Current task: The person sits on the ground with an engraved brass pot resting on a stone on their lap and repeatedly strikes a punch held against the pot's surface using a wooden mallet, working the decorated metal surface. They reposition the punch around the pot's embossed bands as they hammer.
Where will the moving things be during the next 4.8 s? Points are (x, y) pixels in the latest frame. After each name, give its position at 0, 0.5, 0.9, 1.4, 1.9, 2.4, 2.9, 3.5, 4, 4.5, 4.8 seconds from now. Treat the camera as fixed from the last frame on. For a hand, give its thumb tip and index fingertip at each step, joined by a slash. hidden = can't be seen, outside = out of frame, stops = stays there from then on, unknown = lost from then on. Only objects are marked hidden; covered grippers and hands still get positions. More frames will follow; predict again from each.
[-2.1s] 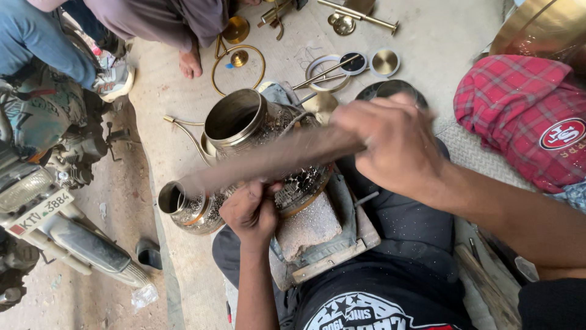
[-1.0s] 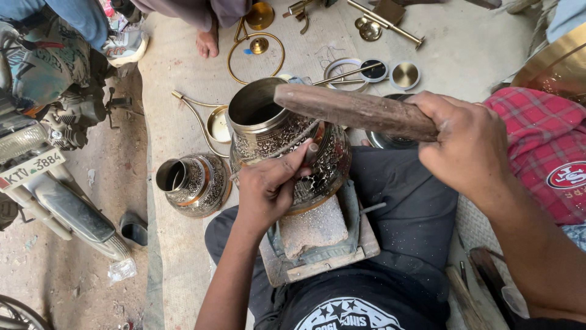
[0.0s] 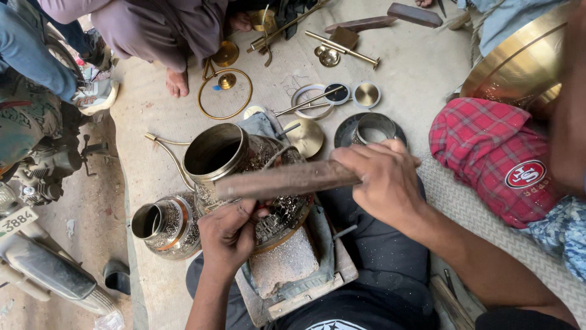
wooden stick mallet: (302, 178) (311, 169) (314, 177) (316, 166) (381, 117) (320, 179) (332, 167) (350, 170) (405, 139) (323, 197) (324, 210)
small metal punch: (261, 194) (261, 195) (259, 196) (263, 190) (273, 183) (273, 186) (274, 189) (274, 191) (280, 183) (272, 205) (291, 221)
left hand: (252, 211)/(262, 184) (250, 211)/(262, 189) (252, 210)/(262, 191) (253, 205)/(262, 180) (266, 202)/(273, 173) (262, 202)/(275, 177) (256, 206)/(275, 177) (254, 210)/(277, 178) (262, 204)/(281, 171) (265, 210)/(274, 190) (251, 231)/(292, 213)
right hand: (343, 170)/(334, 158) (345, 181)/(337, 158) (355, 184)/(345, 164) (350, 180)/(342, 164) (354, 172)/(357, 154) (356, 182)/(350, 162) (353, 191)/(355, 174) (360, 196)/(364, 173) (362, 182)/(371, 159) (356, 223)/(356, 200) (360, 233)/(354, 208)

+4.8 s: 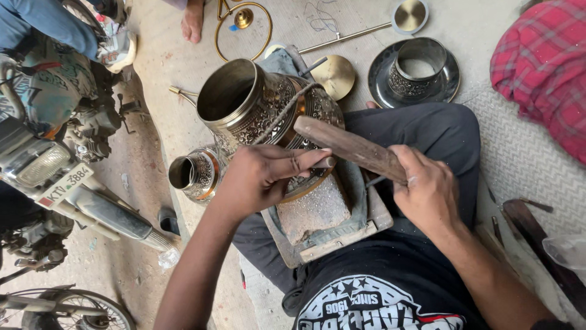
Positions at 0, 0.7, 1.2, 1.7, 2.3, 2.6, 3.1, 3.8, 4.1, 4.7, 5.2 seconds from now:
wooden stick mallet: (359, 151) (372, 171) (433, 152) (369, 164) (370, 154) (366, 126) (461, 88) (361, 134) (357, 123) (391, 118) (356, 152)
small metal punch: (323, 162) (322, 165) (322, 167) (310, 167) (320, 159) (327, 154) (329, 146) (329, 144) (329, 144) (332, 147) (328, 180)
left hand: (282, 174)/(325, 153) (278, 179)/(316, 167) (280, 175)/(312, 169) (282, 169)/(307, 171) (285, 171)/(309, 170) (297, 163)/(325, 147) (296, 161)/(327, 136) (292, 159)/(324, 149) (292, 160)/(326, 140) (293, 161)/(328, 145) (290, 186)/(322, 177)
right hand: (400, 174)/(394, 148) (399, 186)/(400, 166) (394, 185)/(403, 166) (392, 177)/(399, 159) (391, 163)/(396, 144) (400, 160)/(402, 141) (391, 147)/(403, 121) (391, 137)/(392, 132) (386, 141)/(389, 132) (394, 157)/(397, 141) (395, 177)/(392, 160)

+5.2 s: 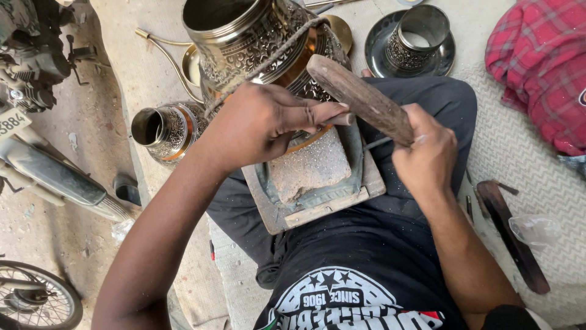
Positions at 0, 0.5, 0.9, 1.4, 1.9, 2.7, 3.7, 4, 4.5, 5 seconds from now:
wooden stick mallet: (363, 102) (508, 101) (479, 84) (374, 109) (479, 88) (409, 70) (370, 86) (439, 59) (412, 72) (413, 72)
small metal punch: (341, 119) (337, 114) (339, 110) (339, 110) (339, 111) (340, 99) (344, 95) stops
left hand: (294, 126)/(336, 113) (294, 125)/(333, 105) (295, 124)/(331, 107) (294, 119)/(341, 102) (292, 120)/(336, 102) (306, 116)/(341, 86) (310, 108)/(344, 83) (310, 108)/(345, 87) (306, 112)/(345, 88) (308, 114)/(340, 94)
right hand: (400, 133)/(402, 112) (407, 121)/(431, 104) (402, 129)/(418, 106) (397, 129)/(412, 107) (394, 133)/(417, 113) (412, 104)/(433, 83) (405, 98)/(415, 79) (401, 101)/(415, 74) (398, 100)/(404, 84) (396, 111)/(408, 97)

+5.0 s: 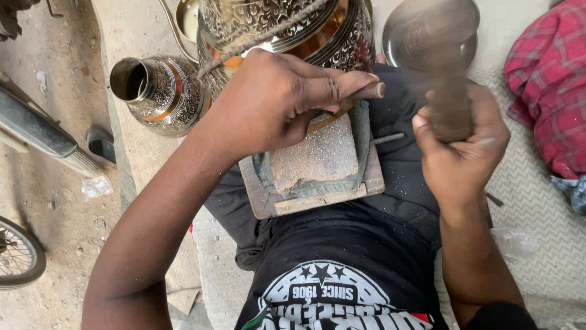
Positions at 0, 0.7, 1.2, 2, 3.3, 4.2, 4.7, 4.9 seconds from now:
wooden stick mallet: (447, 73) (483, 62) (448, 56) (387, 46) (373, 49) outside outside outside
small metal punch: (368, 91) (326, 54) (349, 75) hidden hidden (320, 49) hidden hidden
left hand: (319, 103)/(363, 87) (335, 71)/(349, 15) (314, 95)/(356, 58) (311, 80)/(332, 59) (308, 90)/(334, 64) (310, 54)/(330, 12) (300, 65)/(321, 27) (293, 68)/(311, 32)
right hand: (416, 115)/(434, 101) (436, 123)/(454, 107) (459, 52)/(490, 17) (470, 20)/(473, 6) (443, 30)/(443, 19) outside outside outside

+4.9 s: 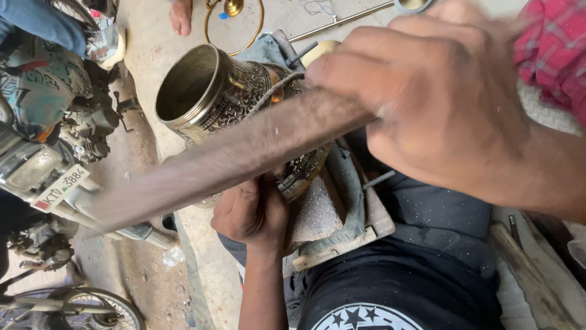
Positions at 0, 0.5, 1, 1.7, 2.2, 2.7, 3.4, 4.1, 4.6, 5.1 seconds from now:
wooden stick mallet: (270, 142) (263, 155) (289, 150) (249, 163) (235, 108) (302, 107) (208, 127) (251, 136) (193, 134) (250, 150)
small metal punch: hidden hidden hidden hidden (255, 169) (241, 165) (237, 165) (238, 167) (238, 168) (231, 173)
left hand: (258, 171)/(248, 159) (260, 172)/(251, 165) (258, 173)/(262, 170) (261, 175)/(258, 166) (258, 171)/(256, 162) (248, 165)/(229, 151) (251, 165)/(235, 153) (247, 165)/(226, 156) (252, 164)/(223, 161) (246, 172)/(223, 163)
right hand: (358, 103)/(324, 83) (349, 109)/(338, 102) (351, 112)/(318, 99) (342, 123)/(316, 107) (352, 100)/(321, 74) (386, 94)/(360, 73) (320, 101)/(285, 80) (326, 109)/(286, 82) (317, 110)/(295, 96) (303, 113)/(290, 107)

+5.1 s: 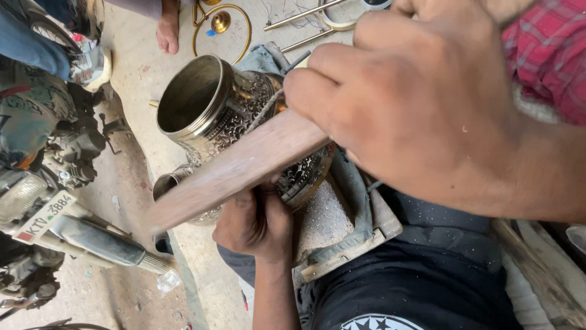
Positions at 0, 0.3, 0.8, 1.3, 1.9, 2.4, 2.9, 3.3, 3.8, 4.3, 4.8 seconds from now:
wooden stick mallet: (275, 147) (246, 141) (316, 90) (264, 98) (249, 181) (293, 168) (289, 156) (300, 152) (310, 142) (317, 160) (308, 101)
small metal punch: (244, 178) (239, 182) (232, 188) (261, 192) hidden hidden hidden hidden hidden hidden (259, 175)
left hand: (257, 178)/(236, 166) (264, 170)/(237, 166) (250, 187)/(211, 170) (261, 191)/(265, 181) (267, 195)/(268, 194) (266, 193)/(270, 180) (271, 185)/(275, 171) (271, 184)/(275, 173) (272, 184)/(276, 185) (266, 191)/(276, 183) (260, 177)/(252, 153)
right hand: (331, 102)/(319, 94) (310, 76)/(291, 59) (381, 135)/(391, 105) (379, 135)/(352, 96) (370, 132)/(334, 121) (357, 136)/(329, 115) (352, 130)/(336, 113) (368, 134)/(341, 116) (379, 135)/(352, 105) (374, 125)/(363, 115) (406, 92)/(377, 72)

